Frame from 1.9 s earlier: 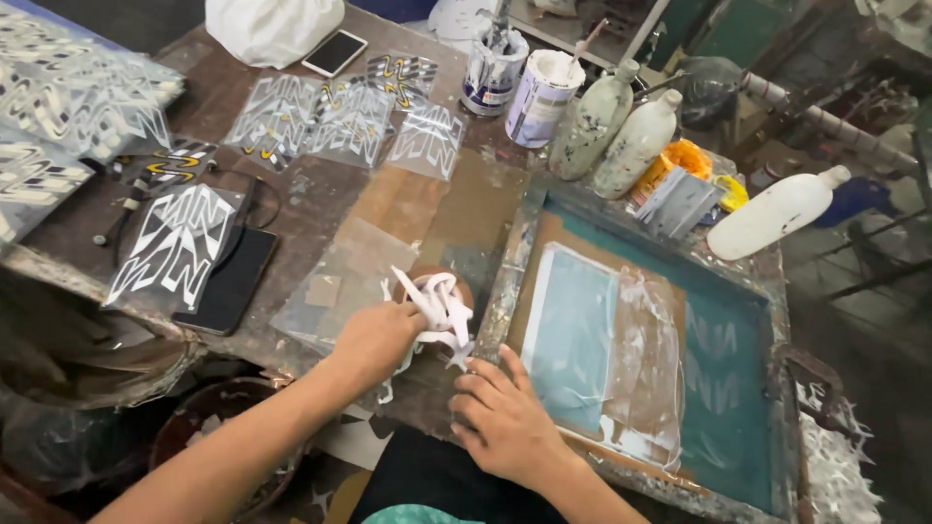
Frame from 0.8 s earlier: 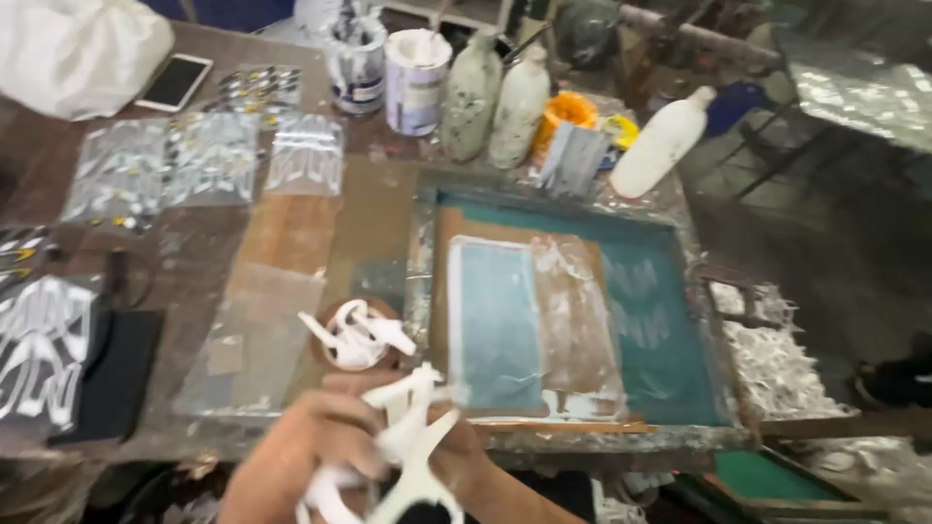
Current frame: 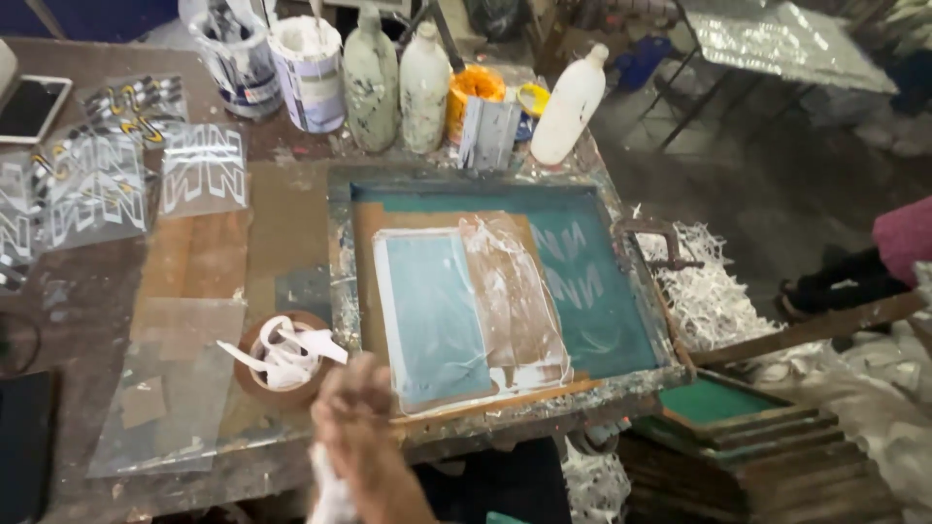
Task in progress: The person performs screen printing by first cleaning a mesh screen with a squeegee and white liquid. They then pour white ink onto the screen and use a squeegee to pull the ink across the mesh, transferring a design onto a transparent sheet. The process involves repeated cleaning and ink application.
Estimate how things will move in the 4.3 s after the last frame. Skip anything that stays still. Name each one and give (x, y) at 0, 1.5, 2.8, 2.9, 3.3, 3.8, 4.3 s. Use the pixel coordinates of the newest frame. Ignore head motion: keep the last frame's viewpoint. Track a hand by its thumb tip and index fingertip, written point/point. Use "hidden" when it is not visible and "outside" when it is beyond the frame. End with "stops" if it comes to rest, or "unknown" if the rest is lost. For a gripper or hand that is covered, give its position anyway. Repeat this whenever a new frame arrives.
bunch of white cloth scraps: (331, 488) (367, 349) (437, 241) (439, 244) (441, 256) stops
paint-speckled whitish plastic bottle with red smear: (424, 90) (435, 69) (598, 209) (596, 205) (587, 201) (587, 205) (589, 227)
left hand: (311, 429)/(322, 376) (378, 363)/(377, 356) (431, 254)/(437, 224) (430, 255)/(438, 227) (433, 266)/(437, 239) stops
right hand: (333, 488)/(318, 441) (421, 76)/(469, 35) (526, 255)/(487, 201) (524, 258)/(482, 202) (521, 273)/(474, 206) (521, 273)/(477, 213) (517, 276)/(489, 219)

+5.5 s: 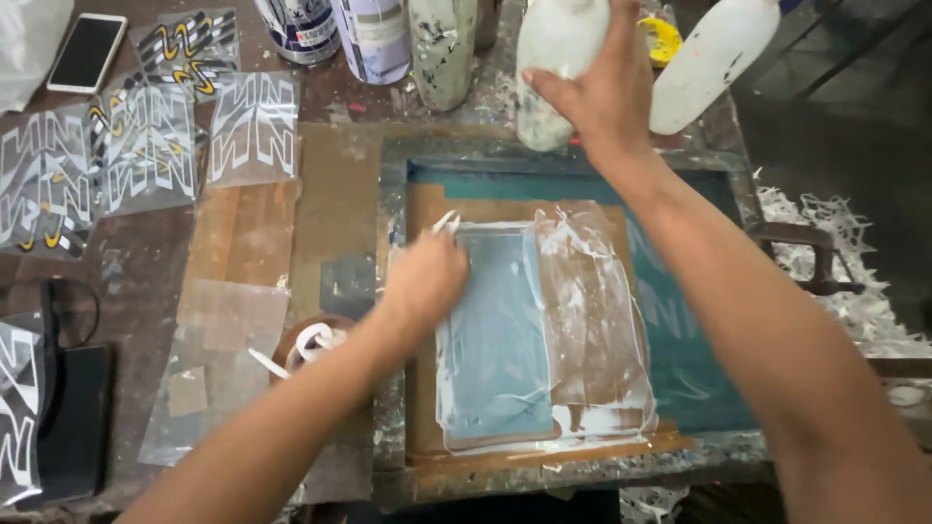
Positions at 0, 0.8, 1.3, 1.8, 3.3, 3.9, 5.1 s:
bunch of white cloth scraps: (444, 227) (531, 264) (543, 361) (525, 377) (460, 213) (445, 307) (467, 228)
paint-speckled whitish plastic bottle with red smear: (559, 61) (510, 61) (511, 54) (501, 99) stops
left hand: (452, 282)/(449, 280) (518, 303)/(517, 302) (522, 377)/(527, 362) (505, 404)/(521, 382) (447, 268)/(446, 264) (438, 348)/(443, 329) (464, 275)/(465, 275)
right hand: (530, 76)/outside (494, 62)/(562, 6) (492, 47)/outside (544, 112)/(604, 60) (712, 261)/(760, 226) stops

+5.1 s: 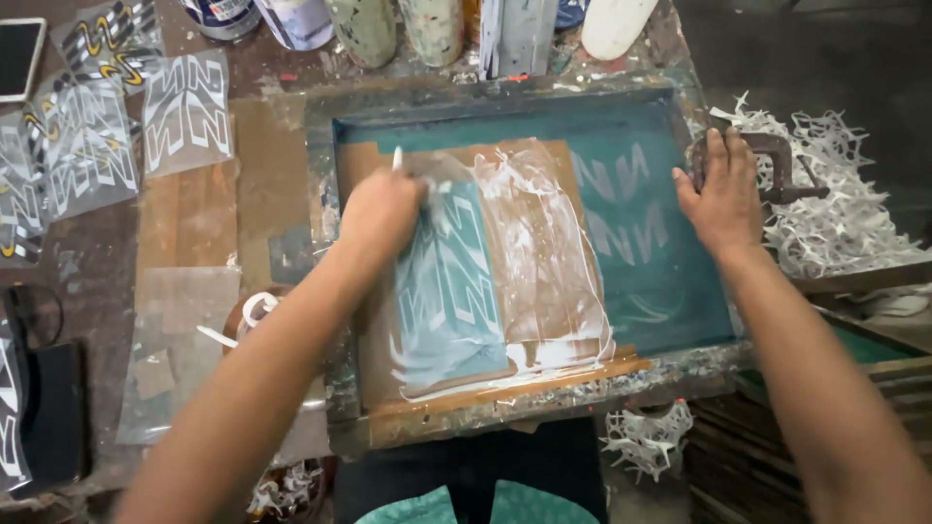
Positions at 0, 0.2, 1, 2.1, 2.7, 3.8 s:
bunch of white cloth scraps: (408, 172) (473, 296) (525, 261) (438, 298) (407, 266) (453, 292)
left hand: (412, 220)/(415, 221) (464, 311)/(464, 307) (505, 304)/(514, 294) (412, 311)/(427, 305) (393, 287)/(403, 278) (450, 314)/(462, 301)

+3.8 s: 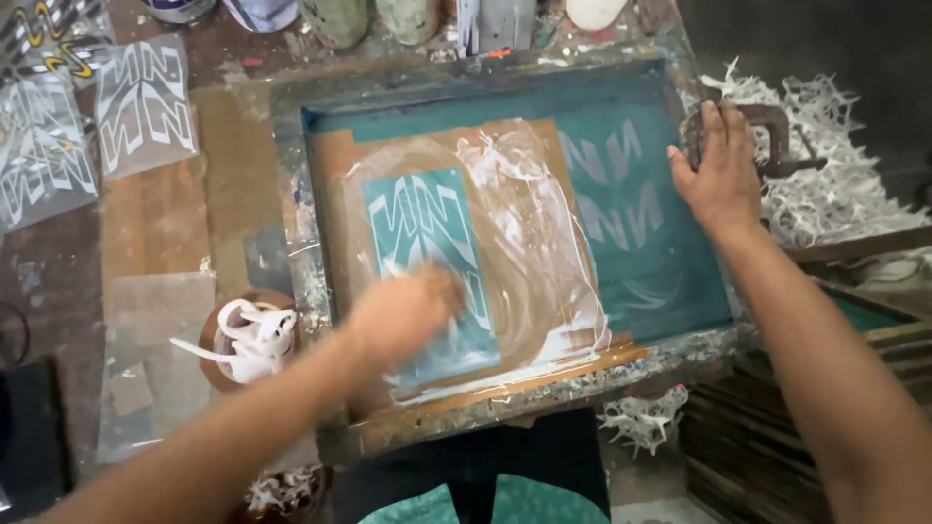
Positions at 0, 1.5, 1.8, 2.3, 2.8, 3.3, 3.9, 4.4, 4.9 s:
bunch of white cloth scraps: (444, 284) hidden (403, 185) (506, 220) (497, 325) (467, 302) (410, 314) (473, 179) (503, 257)
metal squeegee with purple blade: (497, 25) (497, 25) (497, 25) (497, 25) (497, 25) (497, 25) outside (488, 142) (479, 260)
left hand: (442, 306)/(454, 293) (381, 360)/(389, 340) (393, 205)/(392, 206) (488, 224)/(488, 223) (479, 339)/(484, 330) (460, 331)/(469, 322) (393, 321)/(393, 289) (474, 190)/(480, 163) (517, 271)/(514, 248)
right hand: (672, 154)/(714, 108) (670, 153)/(712, 107) (670, 155)/(712, 105) (670, 155)/(713, 106) (670, 155)/(714, 106) (662, 147)/(706, 94) outside (581, 58)/(593, 29) (555, 115)/(578, 96)

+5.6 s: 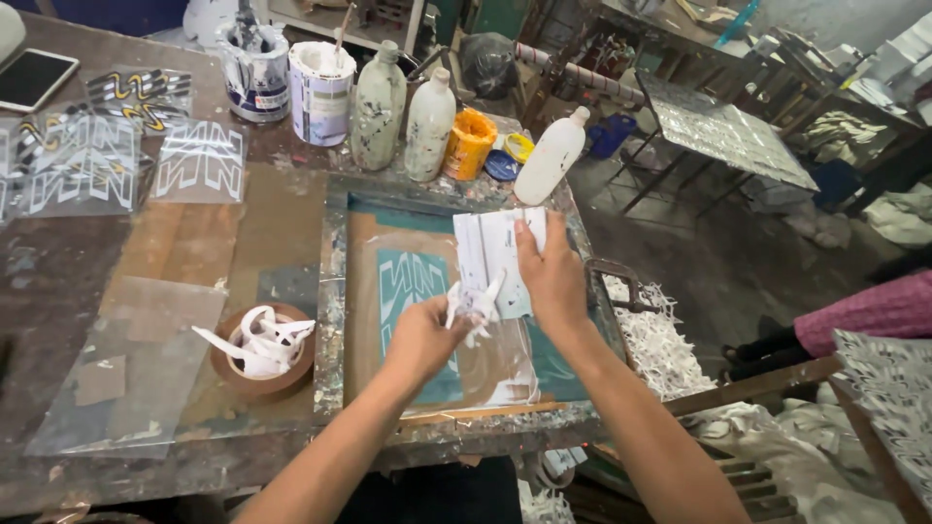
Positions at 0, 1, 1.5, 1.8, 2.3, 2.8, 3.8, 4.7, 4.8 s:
bunch of white cloth scraps: (473, 306) (462, 296) (446, 274) (431, 296) (465, 316) (453, 296) (454, 303) (505, 338) (512, 343)
metal squeegee with purple blade: (499, 262) (493, 277) (500, 310) (512, 299) (509, 298) (503, 313) (512, 320) (524, 278) (522, 283)
left hand: (476, 323)/(473, 315) (478, 303)/(473, 301) (460, 277)/(456, 278) (427, 289)/(424, 292) (470, 339)/(478, 323) (467, 303)/(462, 291) (474, 318)/(473, 309) (503, 352)/(506, 344) (518, 356)/(517, 348)
right hand: (521, 227)/(538, 217) (513, 242)/(526, 231) (510, 271)/(524, 267) (529, 265)/(542, 257) (525, 268)/(540, 259) (514, 279)/(530, 270) (529, 281)/(539, 276) (541, 243)/(527, 256) (534, 248)/(520, 260)

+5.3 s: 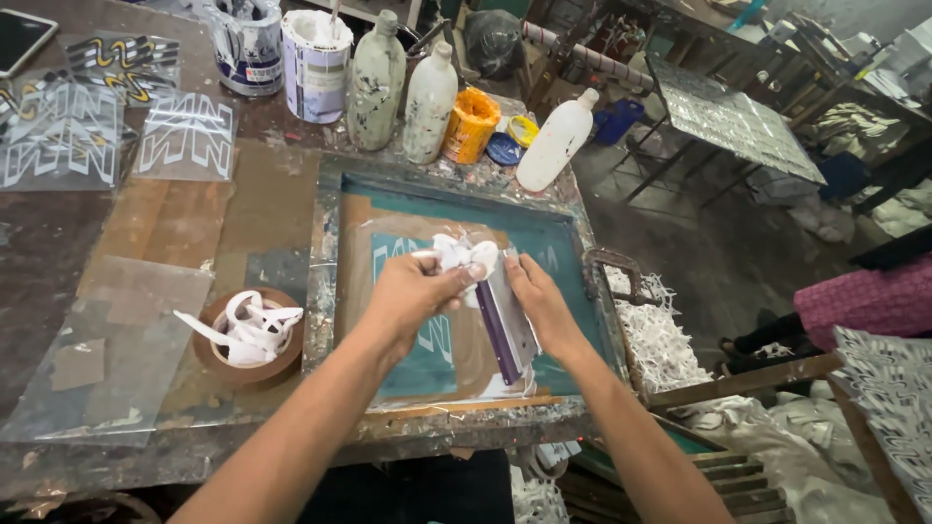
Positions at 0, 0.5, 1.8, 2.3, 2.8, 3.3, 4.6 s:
bunch of white cloth scraps: (465, 259) (462, 278) (407, 350) (49, 513) outside hidden hidden
bunch of white cloth strips: (250, 327) (250, 327) (250, 327) (250, 327) (250, 327) (256, 322) (417, 293)
metal squeegee with purple blade: (504, 316) (506, 327) (461, 147) (461, 147) (461, 147) (461, 147) (462, 250)
left hand: (476, 278)/(470, 282) (469, 289)/(462, 297) (400, 374)/(390, 339) outside/(50, 493) outside (261, 338)/(256, 332) (420, 304)/(419, 278)
right hand: (512, 262)/(503, 276) (506, 273)/(497, 287) (537, 158)/(530, 163) unknown

